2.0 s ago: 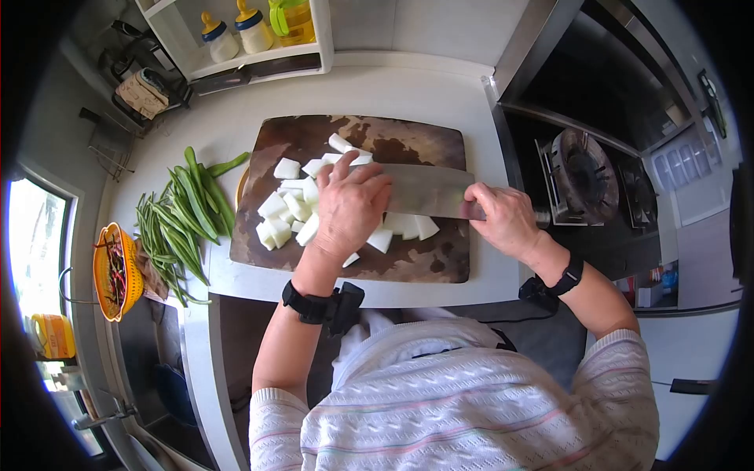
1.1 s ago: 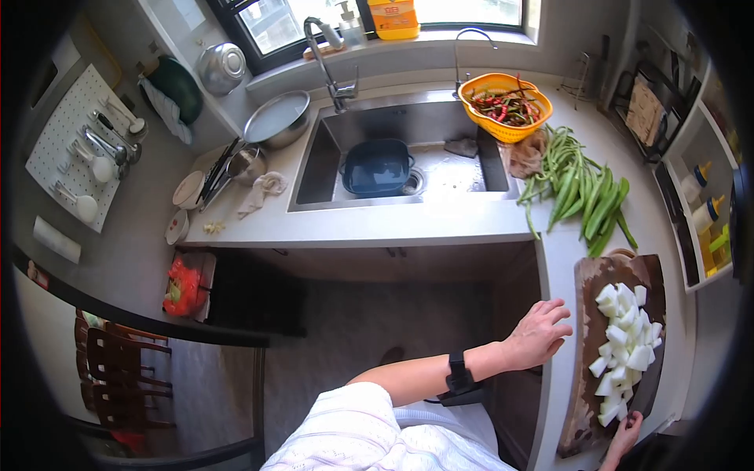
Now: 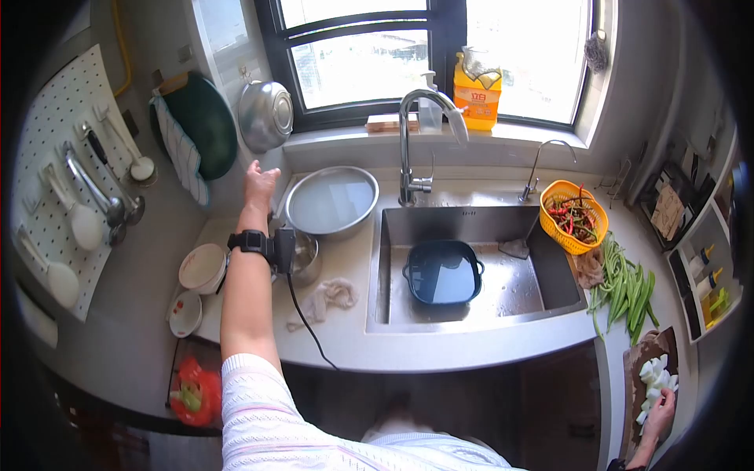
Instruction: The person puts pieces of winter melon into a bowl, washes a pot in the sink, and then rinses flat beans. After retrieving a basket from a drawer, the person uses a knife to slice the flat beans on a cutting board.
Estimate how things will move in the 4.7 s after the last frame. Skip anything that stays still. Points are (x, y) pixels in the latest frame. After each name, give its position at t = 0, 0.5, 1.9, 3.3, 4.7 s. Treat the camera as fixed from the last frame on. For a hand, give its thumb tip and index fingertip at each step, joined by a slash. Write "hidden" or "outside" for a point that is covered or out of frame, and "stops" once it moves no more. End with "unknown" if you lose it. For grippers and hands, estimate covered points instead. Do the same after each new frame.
steel cleaver: hidden hidden hidden (668, 424) (648, 445)
perforated steel bowl: (265, 115) (268, 109) (303, 87) (677, 323) (684, 330)
left hand: (280, 169)/(259, 160) (266, 138)/(236, 133) (269, 101)/(277, 102) (665, 340)/(667, 335) (653, 440)/(668, 427)
right hand: (660, 400)/(662, 393) (635, 384)/(635, 379) (618, 382)/(616, 381) unknown

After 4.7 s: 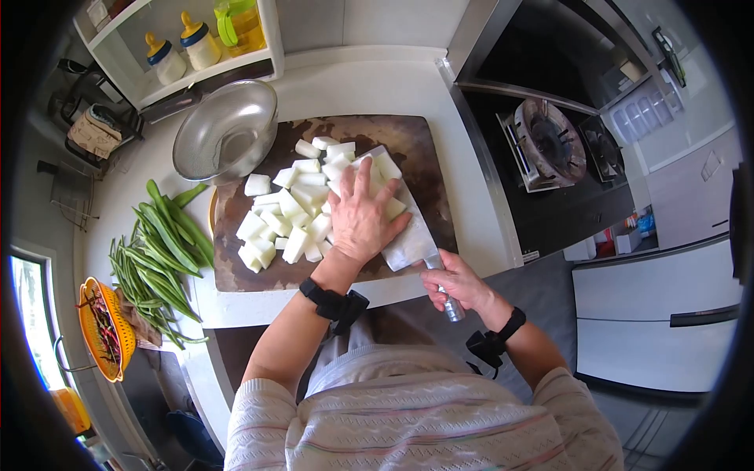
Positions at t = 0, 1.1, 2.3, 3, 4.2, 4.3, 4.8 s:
steel cleaver: (406, 235) (253, 160) (477, 195) (438, 200) (445, 99) (453, 106) (438, 233)
perforated steel bowl: (225, 132) (225, 132) (369, 78) (375, 74) stops
white winter melon pieces: (309, 206) (309, 225) (309, 225) (316, 211) (356, 189) stops
left hand: (403, 218)/(395, 183) (252, 127)/(243, 114) (343, 90)/(340, 100) (357, 198)/(367, 142) (382, 94)/(392, 78) (368, 87)/(375, 71) (286, 251)/(233, 214)
right hand: (423, 276)/(419, 267) (272, 163)/(263, 177) (513, 241)/(503, 236) (467, 248)/(461, 244) (475, 119)/(460, 122) (498, 139)/(482, 139) (484, 276)/(482, 274)

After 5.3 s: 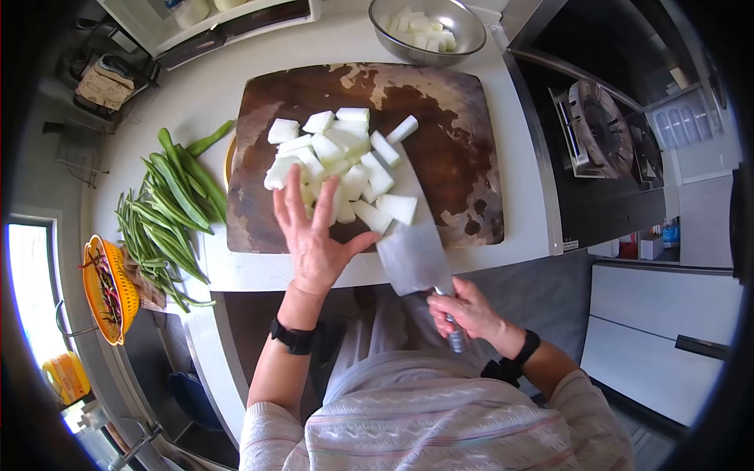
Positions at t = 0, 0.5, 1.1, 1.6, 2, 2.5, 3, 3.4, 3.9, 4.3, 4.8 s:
steel cleaver: (410, 241) (403, 228) (476, 166) (518, 74) (539, 131) (483, 155) (435, 154) (444, 151) (491, 25) (523, 53) (511, 151)
white winter melon pieces: (339, 165) (339, 148) (397, 111) (422, 20) (423, 33) (423, 33) (423, 33) (423, 33) (424, 17) (438, 25) (438, 25)
left hand: (374, 235)/(336, 178) (393, 198)/(367, 157) (459, 134)/(446, 92) (438, 27)/(426, 7) (415, 56)/(408, 54) (437, 124)/(429, 99) (446, 134)/(408, 94) (432, 120)/(432, 94) (472, 3)/outside (418, 72)/(418, 65) (463, 118)/(471, 99)
right hand: (431, 300)/(434, 298) (428, 281)/(430, 277) (515, 228)/(510, 225) (559, 115)/(541, 114) (566, 185)/(553, 178) (524, 206)/(517, 203) (460, 219)/(453, 214) (476, 211)/(470, 209) (496, 46)/(492, 48) (548, 108)/(541, 106) (537, 212)/(529, 204)

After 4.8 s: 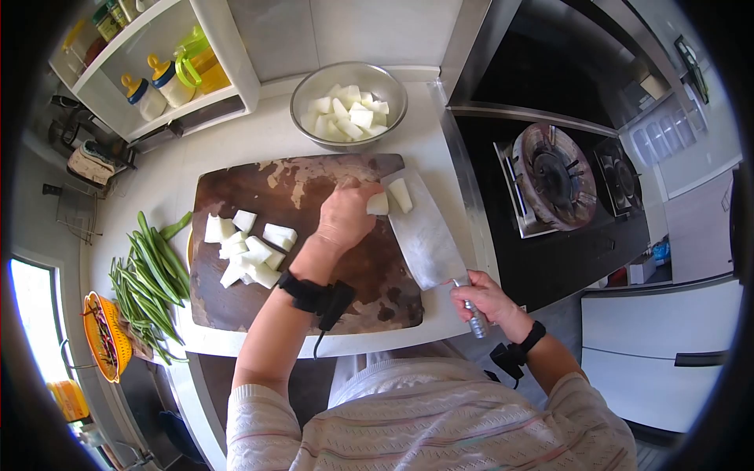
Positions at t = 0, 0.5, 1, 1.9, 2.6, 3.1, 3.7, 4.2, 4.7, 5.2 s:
steel cleaver: (426, 235) (404, 173) (370, 243) (291, 292) (383, 141) (391, 150) (276, 222) (297, 192) (402, 121) (416, 205)
white winter melon pieces: (346, 114) (346, 109) (341, 115) (341, 115) (348, 97) (326, 112) (326, 112) (330, 114) (344, 110) (344, 110)
brown wooden cutting board: (306, 244) (306, 244) (306, 244) (306, 244) (306, 244) (306, 244) (306, 244) (306, 244) (313, 245) (316, 261)
left hand: (370, 212)/(379, 190) (378, 123)/(381, 97) (245, 208)/(229, 183) (278, 262)/(256, 243) (365, 86)/(346, 66) (285, 146)/(284, 113) (222, 247)/(220, 196) (262, 170)/(253, 128) (223, 179)/(218, 164) (217, 206)/(214, 192)
right hand: (454, 294)/(446, 287) (433, 212)/(421, 207) (414, 302)/(408, 297) (330, 331)/(330, 330) (399, 172)/(400, 176) (432, 215)/(430, 217) (312, 271)/(313, 269) (330, 238)/(332, 236) (418, 179)/(423, 184) (439, 266)/(436, 263)

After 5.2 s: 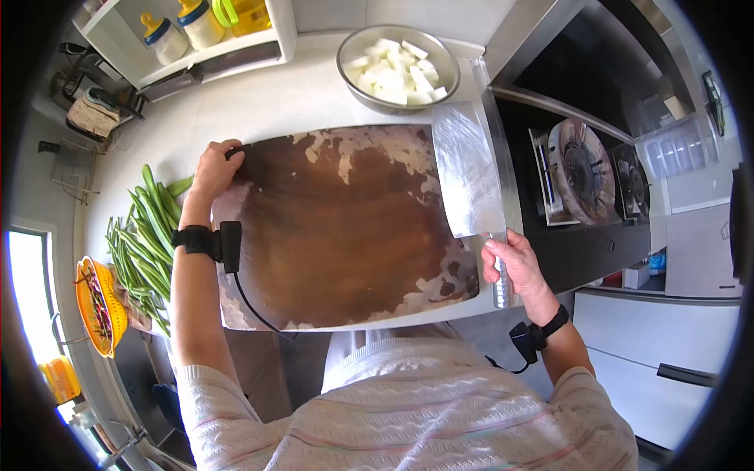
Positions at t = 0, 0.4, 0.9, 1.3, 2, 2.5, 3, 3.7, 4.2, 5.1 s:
steel cleaver: (471, 179) (485, 224) (481, 237) (477, 252) (335, 227) (271, 283) (371, 278) (156, 401) (152, 391) (150, 382)
brown wooden cutting board: (344, 226) (346, 229) (340, 229) (331, 237) (297, 224) stops
left hand: (241, 159)/(237, 144) (221, 263)/(209, 238) (241, 310)/(222, 290) (235, 314)/(215, 292) (228, 360)/(209, 344) (233, 405)/(216, 394) (207, 455)/(194, 451) (186, 413)/(180, 412) (181, 412)/(174, 412) (156, 400)/(148, 387)
right hand: (489, 242)/(484, 240) (502, 276)/(497, 277) (489, 296)/(485, 291) (485, 303)/(482, 300) (356, 259)/(366, 263) (314, 302)/(327, 305) (402, 309)/(411, 314) (167, 405)/(168, 404) (162, 394)/(162, 393) (158, 378)/(155, 376)

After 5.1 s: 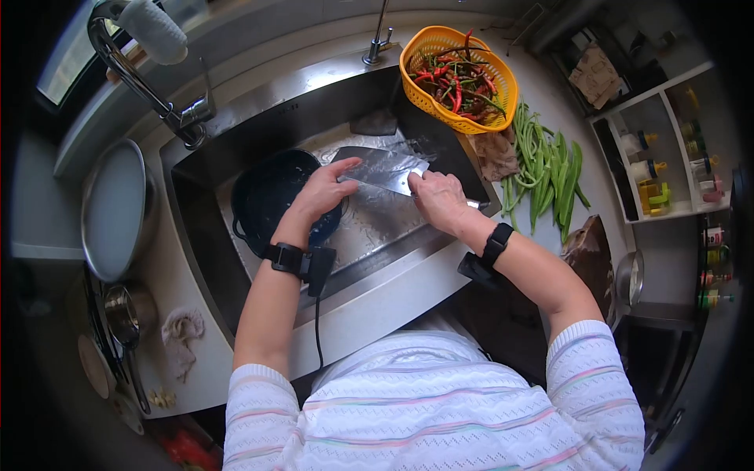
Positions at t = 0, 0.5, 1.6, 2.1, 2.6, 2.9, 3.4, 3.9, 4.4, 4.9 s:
steel cleaver: (383, 171) (470, 190) (602, 271) hidden hidden hidden hidden hidden hidden hidden
bunch of green flat beans: (567, 183) (567, 183) (567, 183) (564, 185) (574, 188) (564, 177) (564, 175) (566, 174) (488, 185) (315, 213)
left hand: (359, 186)/(361, 164) (248, 227)/(240, 216) (233, 214)/(228, 207) (268, 212)/(258, 197) (289, 229)/(277, 216) (296, 231)/(284, 218) (290, 241)/(281, 228) (277, 259)/(268, 243) (271, 259)/(263, 243) (325, 294)/(329, 275)
right hand: (424, 195)/(416, 187) (512, 242)/(518, 236) (598, 283)/(599, 285) (560, 180)/(575, 167) (570, 178)/(569, 178) (560, 174)/(567, 168) (561, 181)/(573, 172) (561, 179)/(569, 176) (497, 213)/(473, 192) (300, 213)/(303, 184)

